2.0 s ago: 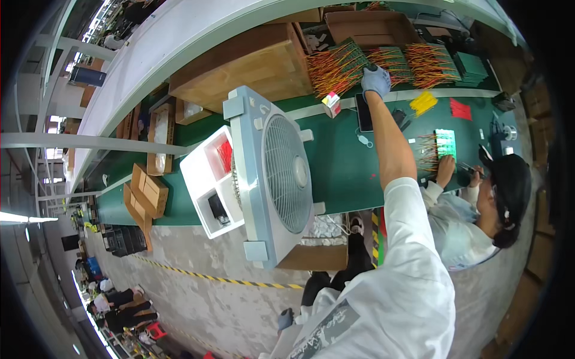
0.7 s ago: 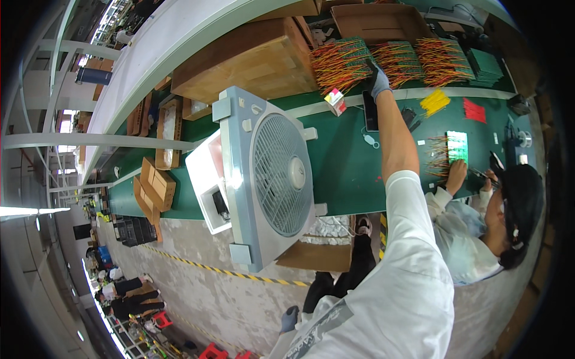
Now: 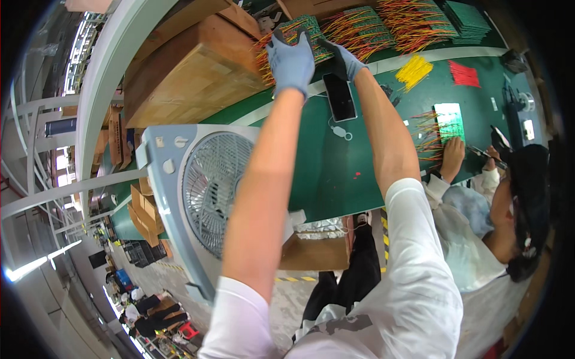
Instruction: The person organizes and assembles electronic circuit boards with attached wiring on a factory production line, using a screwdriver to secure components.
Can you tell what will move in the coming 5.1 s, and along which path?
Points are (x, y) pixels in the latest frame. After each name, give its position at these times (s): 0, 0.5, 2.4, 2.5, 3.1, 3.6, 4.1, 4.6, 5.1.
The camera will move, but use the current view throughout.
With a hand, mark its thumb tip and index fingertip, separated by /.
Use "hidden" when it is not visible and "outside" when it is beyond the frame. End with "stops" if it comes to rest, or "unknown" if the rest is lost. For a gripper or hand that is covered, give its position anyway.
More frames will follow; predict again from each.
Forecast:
stack of green wired circuit boards: (295, 43) (293, 49) (352, 295) (331, 311) (200, 314) (186, 256) (177, 220) (171, 219) (169, 219)
left hand: (306, 32)/(276, 31) (289, 38)/(291, 40) outside/(239, 287) outside/(232, 305) (196, 328)/(194, 318) (180, 266)/(178, 259) (171, 223)/(170, 217) stops
right hand: (324, 66)/(316, 39) (322, 64)/(307, 42) (397, 216)/(367, 203) (380, 244)/(354, 232) (206, 305)/(203, 299) (185, 244)/(185, 244) (184, 207)/(184, 206) (172, 226)/(179, 220) (170, 229)/(174, 224)

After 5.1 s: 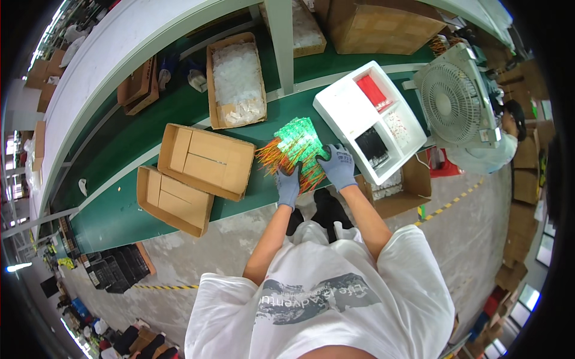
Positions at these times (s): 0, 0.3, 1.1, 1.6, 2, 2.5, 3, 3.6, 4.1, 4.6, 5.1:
green circuit board panel with wires: hidden (298, 158) (314, 160) (347, 156) (360, 139) (305, 186) (308, 153) (311, 152) (319, 164) (328, 164) (377, 77)
left hand: (298, 165)/(278, 162) (294, 165)/(280, 161) (273, 197)/(266, 186) (311, 176)/(306, 156) (303, 173)/(298, 156) (285, 178)/(297, 165) (292, 163)/(301, 151) (302, 165)/(311, 151) (310, 166)/(313, 152) (319, 166)/(314, 149) (289, 165)/(299, 153)
right hand: (320, 157)/(328, 148) (315, 159)/(321, 152) (340, 157)/(343, 151) (369, 156)/(373, 151) (387, 152)/(385, 146) (331, 159)/(332, 146) (328, 145)/(326, 134) (328, 138)/(324, 136) (327, 142)/(323, 136) (327, 142)/(320, 144) (366, 77)/(352, 76)

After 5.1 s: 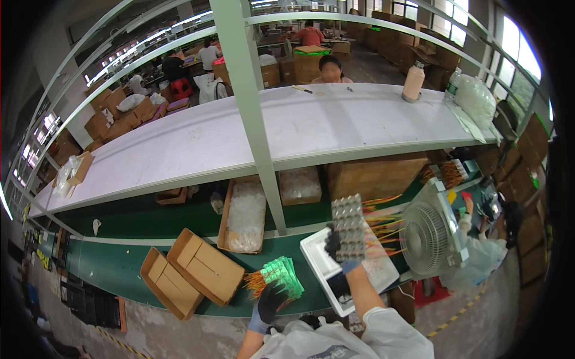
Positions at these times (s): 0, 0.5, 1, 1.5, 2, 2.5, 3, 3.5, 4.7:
green circuit board panel with wires: (349, 228) (369, 209) (363, 211) (360, 214) (353, 219) (299, 245) (262, 298) (267, 286) (321, 215)
left hand: (264, 290)/(274, 284) (269, 300)/(271, 295) (269, 303)/(272, 297) (270, 303)/(273, 296) (272, 301)/(275, 294) (275, 274)/(277, 263) (223, 311)/(230, 306) (237, 286)/(245, 283) (272, 260)/(279, 257)
right hand: (339, 229)/(327, 228) (361, 208)/(347, 200) (359, 210)/(345, 206) (357, 215)/(341, 210) (350, 219)/(333, 215) (310, 238)/(313, 239) (275, 287)/(275, 286) (288, 287)/(292, 280) (331, 224)/(337, 216)

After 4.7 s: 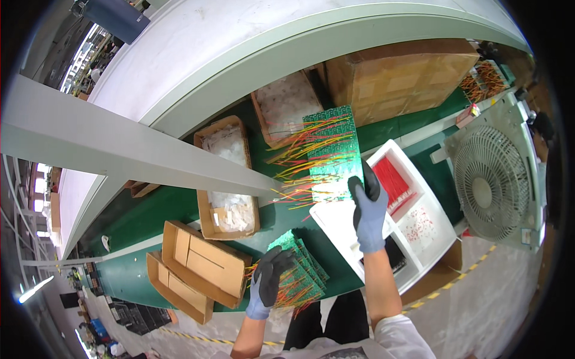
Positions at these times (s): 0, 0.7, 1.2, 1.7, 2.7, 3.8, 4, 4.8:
green circuit board panel with wires: (333, 154) (295, 201) (292, 172) (282, 99) (260, 57) stops
left hand: (266, 265)/(278, 249) (289, 228)/(291, 213) (288, 217)/(287, 203) (299, 276)/(295, 250) (268, 284)/(264, 263) (265, 311)/(258, 301) (263, 312)/(258, 301) unknown
right hand: (355, 184)/(362, 162) (318, 249)/(308, 242) (318, 201)/(325, 179) (308, 83)/(309, 86) (273, 297)/(273, 277) (286, 288)/(284, 270) stops

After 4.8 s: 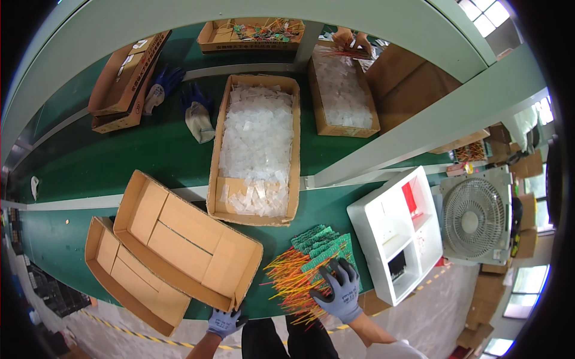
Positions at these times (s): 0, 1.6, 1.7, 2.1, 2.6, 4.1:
right hand: (314, 292)/(323, 270) (314, 292)/(323, 270) (315, 292)/(323, 270) (315, 292)/(323, 270) (314, 291)/(323, 269) (345, 91)/(341, 88)

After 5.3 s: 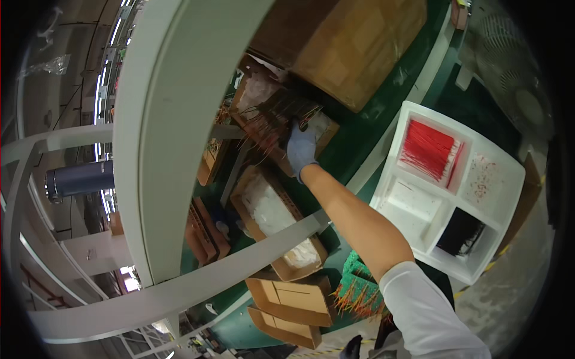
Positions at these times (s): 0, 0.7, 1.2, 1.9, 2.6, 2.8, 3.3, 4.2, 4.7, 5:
green circuit board panel with wires: (279, 117) (299, 144) hidden hidden hidden hidden (474, 357) stops
narrow green circuit board strip with wires: hidden hidden (493, 336) hidden hidden hidden outside outside outside outside
left hand: (270, 340)/(263, 329) (349, 243)/(351, 222) (457, 351)/(477, 335) unknown
right hand: (297, 118)/(296, 125) (317, 164)/(317, 153) unknown

